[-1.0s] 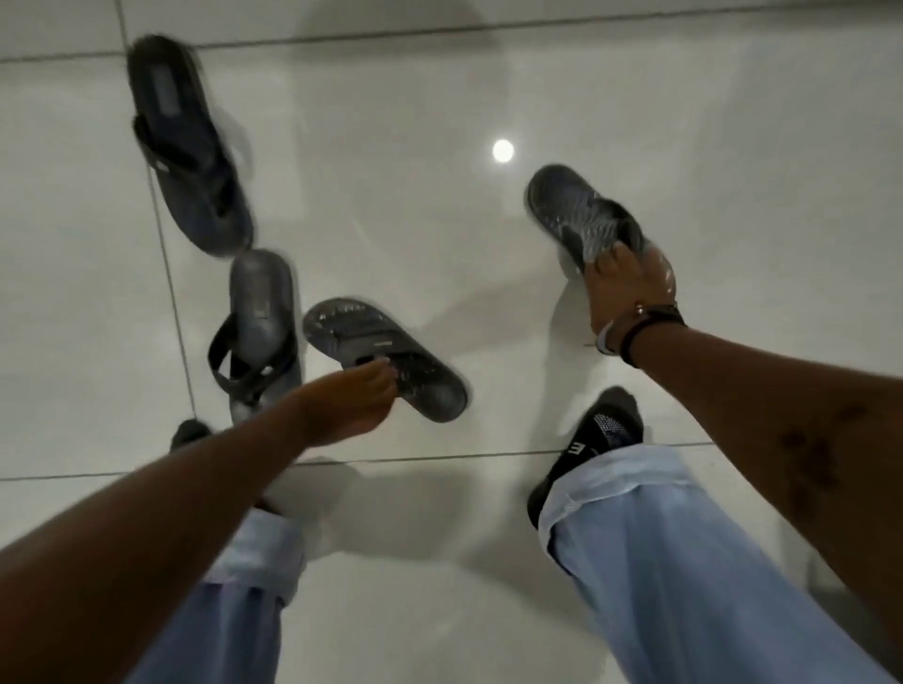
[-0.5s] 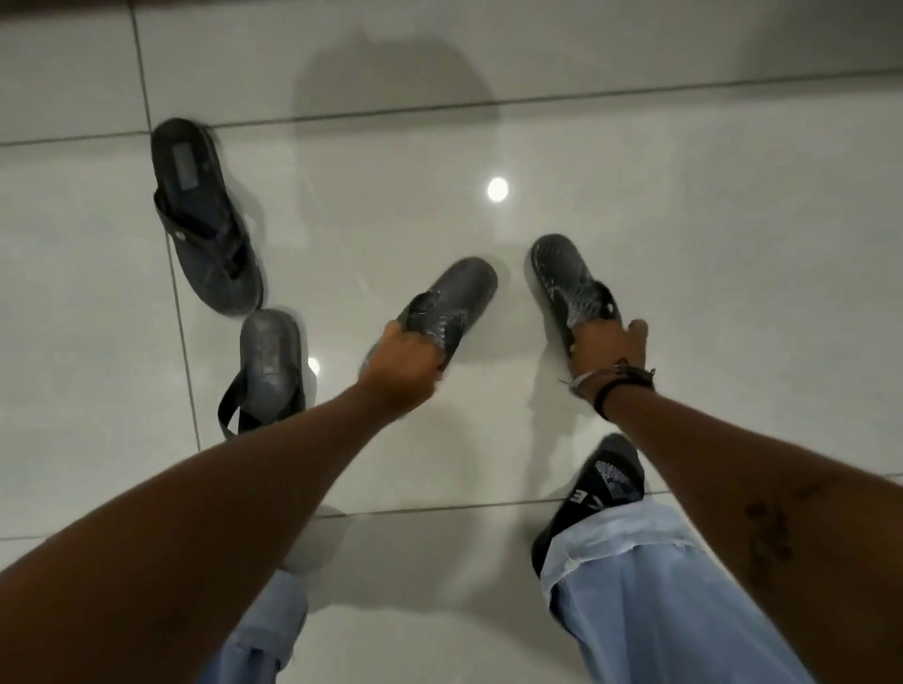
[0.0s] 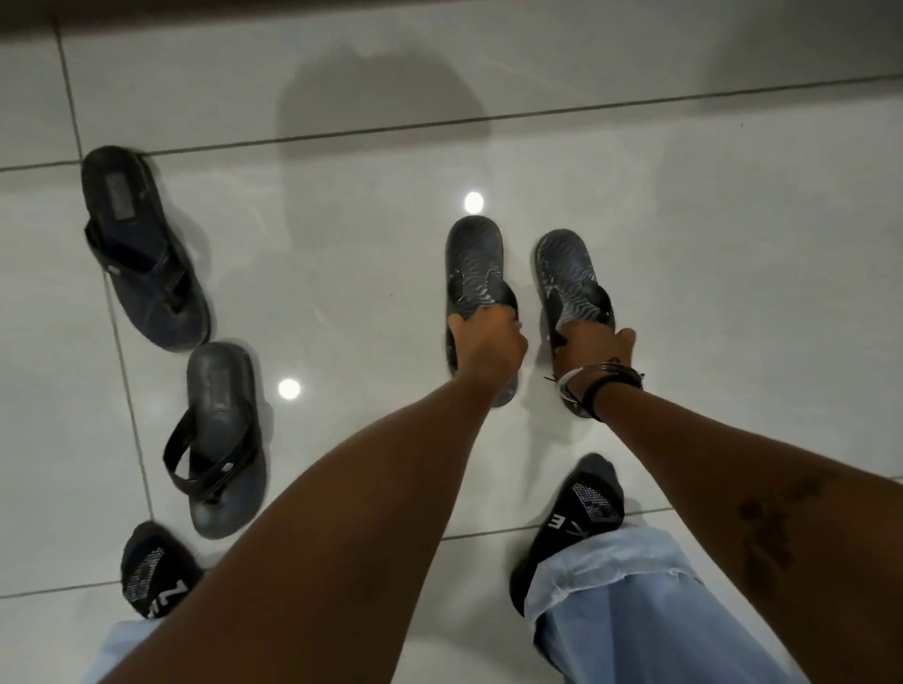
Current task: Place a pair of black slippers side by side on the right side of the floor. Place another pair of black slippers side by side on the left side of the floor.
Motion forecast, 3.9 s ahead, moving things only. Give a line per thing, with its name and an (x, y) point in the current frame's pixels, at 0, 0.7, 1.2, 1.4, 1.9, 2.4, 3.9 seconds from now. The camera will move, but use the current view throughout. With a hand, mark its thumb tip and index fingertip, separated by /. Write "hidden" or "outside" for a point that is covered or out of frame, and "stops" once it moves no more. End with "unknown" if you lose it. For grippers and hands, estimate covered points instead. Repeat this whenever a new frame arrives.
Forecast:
black slipper with rectangular heel logo: (144, 250) (128, 248) (119, 277) (130, 286) (111, 277) (128, 271) (13, 256)
black slipper with rectangular heel logo: (222, 439) (233, 430) (271, 300) (247, 284) (234, 285) (236, 279) (131, 262)
left hand: (511, 325)/(512, 331) (156, 257)/(126, 235) (143, 304)/(158, 300) (162, 313)/(172, 316) (199, 269)/(172, 292) (192, 283)/(185, 289) (88, 214)/(35, 214)
right hand: (568, 348)/(563, 344) (173, 497)/(199, 467) (231, 338)/(243, 331) (218, 331)/(223, 319) (298, 314)/(319, 247) (329, 347)/(335, 256) (334, 302)/(366, 231)

